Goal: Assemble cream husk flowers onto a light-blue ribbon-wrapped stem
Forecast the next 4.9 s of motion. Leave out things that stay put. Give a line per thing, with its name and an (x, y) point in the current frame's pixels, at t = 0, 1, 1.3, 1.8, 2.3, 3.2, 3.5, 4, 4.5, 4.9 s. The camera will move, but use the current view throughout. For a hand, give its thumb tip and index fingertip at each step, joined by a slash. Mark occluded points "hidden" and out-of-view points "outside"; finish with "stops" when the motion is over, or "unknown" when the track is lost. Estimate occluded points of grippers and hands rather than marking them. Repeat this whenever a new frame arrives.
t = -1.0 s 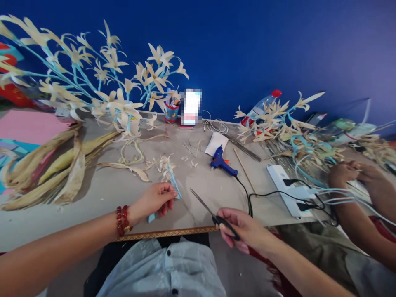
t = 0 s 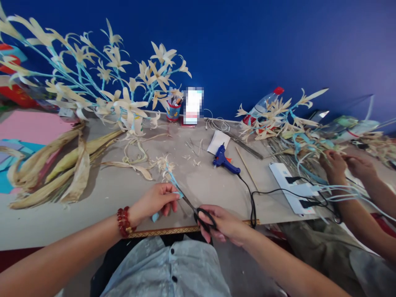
light-blue ribbon strip: (156, 216) (153, 216) (154, 216) (155, 218) (158, 221) (172, 199) stops
right hand: (197, 211)/(200, 222) (197, 211)/(203, 220) (198, 213)/(203, 220) (196, 215)/(204, 220) (198, 218)/(202, 224) (196, 211)/(198, 223) (197, 212)/(199, 223) (196, 215)/(200, 222) (193, 214)/(200, 219) (199, 215)/(205, 213)

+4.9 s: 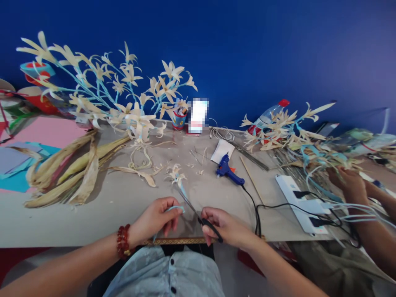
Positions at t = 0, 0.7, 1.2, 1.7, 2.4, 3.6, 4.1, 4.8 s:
black-handled scissors: (200, 219) (215, 183) stops
cream husk flower sprig with light-blue stem: (179, 183) (179, 183) (178, 183) (184, 180) (198, 177) (204, 145) (202, 126) (196, 123)
light-blue ribbon strip: (171, 209) (183, 162) stops
left hand: (185, 209)/(180, 216) (157, 193)/(160, 196) (184, 204)/(188, 204) (194, 207)/(190, 205) (195, 206)/(196, 204) (204, 162)/(203, 156) (206, 137)/(205, 139) (200, 132)/(200, 135)
right hand: (200, 225)/(207, 225) (215, 194)/(217, 190) (194, 206)/(194, 210) (194, 214)/(194, 220) (200, 192)/(202, 192) (209, 153)/(210, 155) (202, 132)/(207, 133) (201, 128)/(206, 130)

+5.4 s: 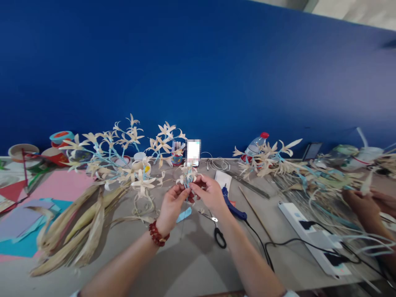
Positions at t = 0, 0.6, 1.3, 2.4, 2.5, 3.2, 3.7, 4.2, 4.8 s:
cream husk flower sprig with light-blue stem: (188, 180) (189, 182) (190, 181) (198, 190) (198, 190) (193, 190) (192, 190) (187, 183) (192, 183)
right hand: (190, 184)/(193, 187) (194, 189)/(195, 190) (197, 195)/(195, 197) (202, 186)/(207, 184) (203, 186)/(207, 184) (200, 184)/(200, 182) (199, 182)/(198, 183) (189, 197)/(189, 192) (191, 195)/(194, 196)

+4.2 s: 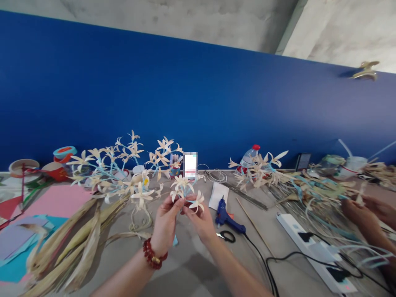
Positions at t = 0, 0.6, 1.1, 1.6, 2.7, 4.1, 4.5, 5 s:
cream husk flower sprig with light-blue stem: (185, 195) (189, 194) (191, 194) (192, 197) (192, 201) (192, 202) (192, 204) (196, 201)
left hand: (185, 200)/(183, 201) (185, 202)/(182, 201) (186, 207)/(185, 204) (183, 208)/(181, 201) (188, 202)/(186, 196) (187, 203)/(186, 201) (189, 204)/(187, 199) (185, 201)/(183, 185)
right hand: (187, 209)/(187, 203) (189, 207)/(191, 207) (192, 204)/(193, 207) (194, 206)/(195, 206) (195, 209)/(195, 206) (195, 208)/(196, 204) (195, 207)/(196, 204) (198, 204)/(200, 202)

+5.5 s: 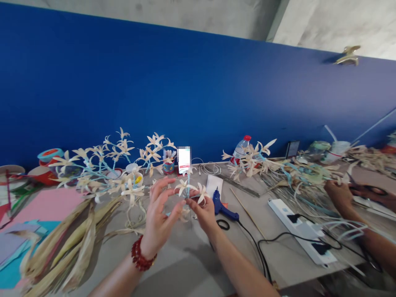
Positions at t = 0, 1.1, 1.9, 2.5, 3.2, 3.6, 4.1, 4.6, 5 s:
left hand: (181, 200)/(183, 193) (181, 198)/(185, 196) (180, 199)/(182, 201) (177, 196)/(184, 189) (183, 202)/(182, 196) (180, 199)/(181, 198) (180, 201)/(181, 199) (180, 203)/(180, 200) (184, 201)/(181, 195)

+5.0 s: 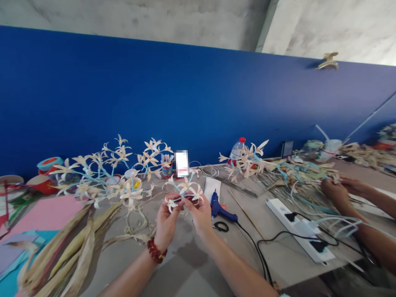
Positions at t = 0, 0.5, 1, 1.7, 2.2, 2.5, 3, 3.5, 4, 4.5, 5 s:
cream husk flower sprig with light-blue stem: (183, 194) (183, 194) (181, 194) (176, 193) (174, 195) (169, 196) (172, 199) (171, 203) (167, 205) (162, 203) (169, 211)
left hand: (182, 203)/(179, 197) (181, 202)/(179, 198) (179, 202)/(178, 200) (176, 200)/(174, 199) (175, 204)/(173, 205) (172, 201)/(169, 200) (173, 208)/(172, 204) (170, 212)/(170, 208) (164, 213)/(163, 211) (157, 211)/(155, 212) (164, 217)/(166, 218)
right hand: (185, 198)/(188, 194) (187, 200)/(188, 197) (184, 203)/(185, 201) (196, 202)/(197, 189) (193, 205)/(192, 206) (237, 230)/(237, 232) (188, 212)/(191, 201) (215, 197)/(213, 202) (186, 210)/(188, 210) (175, 220)/(174, 219) (183, 197)/(178, 199)

